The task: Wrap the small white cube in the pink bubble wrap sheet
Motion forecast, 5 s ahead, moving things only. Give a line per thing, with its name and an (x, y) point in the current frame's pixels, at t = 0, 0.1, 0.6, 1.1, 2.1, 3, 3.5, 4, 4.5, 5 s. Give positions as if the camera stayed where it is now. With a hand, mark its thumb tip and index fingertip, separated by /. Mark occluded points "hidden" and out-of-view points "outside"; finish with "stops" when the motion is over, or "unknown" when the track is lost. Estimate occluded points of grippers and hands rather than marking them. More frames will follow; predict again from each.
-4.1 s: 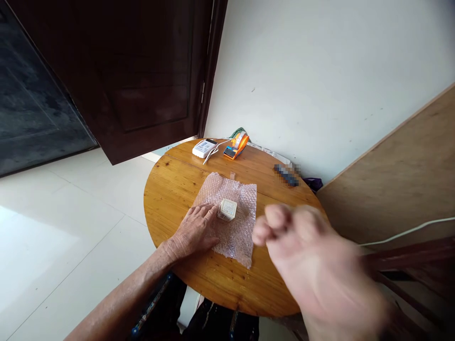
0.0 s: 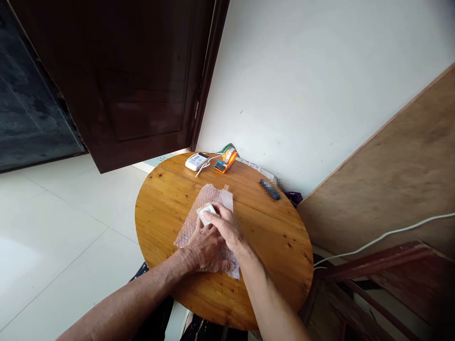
pink bubble wrap sheet: (210, 227) (210, 227) (210, 227) (210, 227) (214, 229) (224, 215) (223, 213) (222, 215) stops
small white cube: (207, 214) (218, 213) (227, 220) (220, 222) stops
right hand: (203, 214)/(204, 208) (213, 210)/(214, 207) (223, 224)/(226, 212) (216, 230)/(221, 215) (219, 234)/(222, 210) (230, 221)/(230, 223) (232, 218)/(232, 221) (231, 220)/(232, 223) (232, 219)/(233, 224) (239, 218)/(237, 219)

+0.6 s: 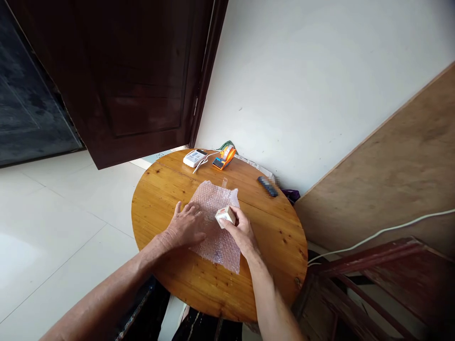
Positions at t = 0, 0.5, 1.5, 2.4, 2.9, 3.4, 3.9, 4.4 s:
pink bubble wrap sheet: (215, 224) (215, 224) (212, 224) (222, 211) (221, 209) (220, 211) stops
small white cube: (225, 216) (218, 218) stops
left hand: (204, 235)/(207, 215) (203, 238)/(206, 211) (192, 247)/(197, 249) (212, 216)/(212, 210) (215, 214)/(212, 215) stops
right hand: (221, 220)/(225, 208) (214, 226)/(219, 211) (217, 230)/(221, 206) (228, 217)/(228, 219) (230, 215)/(230, 218) (229, 216)/(230, 220) (230, 215)/(231, 220) (237, 214)/(235, 215)

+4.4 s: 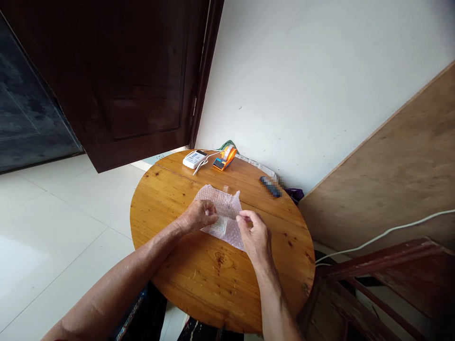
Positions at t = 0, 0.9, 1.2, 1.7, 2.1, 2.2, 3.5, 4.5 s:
pink bubble wrap sheet: (220, 215) (213, 208) (213, 207) (223, 210) (230, 217) (231, 218) (223, 212) (223, 212)
left hand: (215, 217)/(211, 219) (196, 210)/(193, 205) (194, 215)/(191, 210) (218, 215)/(216, 219) (216, 227)/(215, 232) (217, 227)/(215, 231) (220, 229)/(226, 212) (217, 227)/(225, 205)
right hand: (238, 216)/(236, 217) (213, 230)/(208, 225) (212, 228)/(209, 226) (217, 228)/(213, 204) (245, 230)/(243, 217) (247, 231)/(248, 219) (230, 219)/(233, 207) (232, 213)/(234, 198)

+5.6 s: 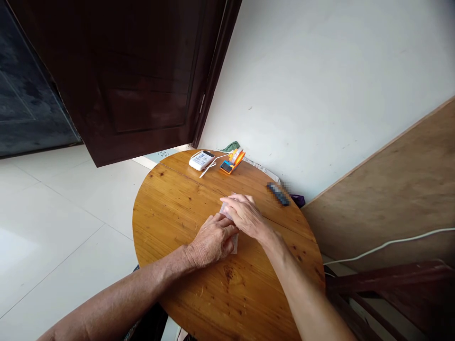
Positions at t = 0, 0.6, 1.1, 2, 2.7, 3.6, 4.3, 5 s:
pink bubble wrap sheet: (230, 223) (230, 220) (231, 216) (228, 244) (225, 242) (224, 241) stops
left hand: (230, 239)/(240, 235) (229, 239)/(240, 235) (227, 237)/(238, 232) (223, 241)/(230, 233) (223, 233)/(216, 238) (226, 238)/(225, 215) (220, 234)/(217, 230) (222, 231)/(220, 219)
right hand: (229, 206)/(220, 202) (245, 205)/(248, 197) (237, 202)/(237, 204) (236, 252)/(230, 252) (235, 229)/(229, 230) (231, 227)/(226, 231) (230, 224)/(227, 230) (231, 218)/(229, 224)

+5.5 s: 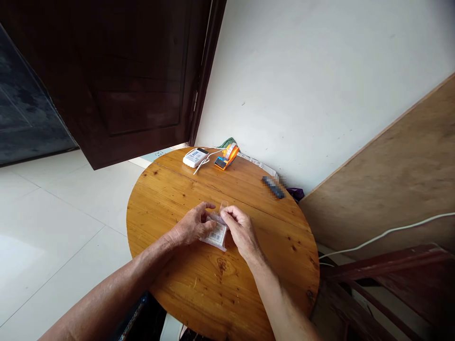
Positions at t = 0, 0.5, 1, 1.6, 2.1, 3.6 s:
left hand: (215, 224)/(215, 209) (214, 216)/(214, 204) (210, 222)/(212, 214) (206, 222)/(212, 215) (213, 222)/(211, 216) (210, 215)/(209, 211)
right hand: (221, 212)/(221, 218) (220, 213)/(218, 215) (222, 211)/(217, 214) (219, 226)/(210, 224) (218, 233)/(211, 225) (224, 237)/(216, 232)

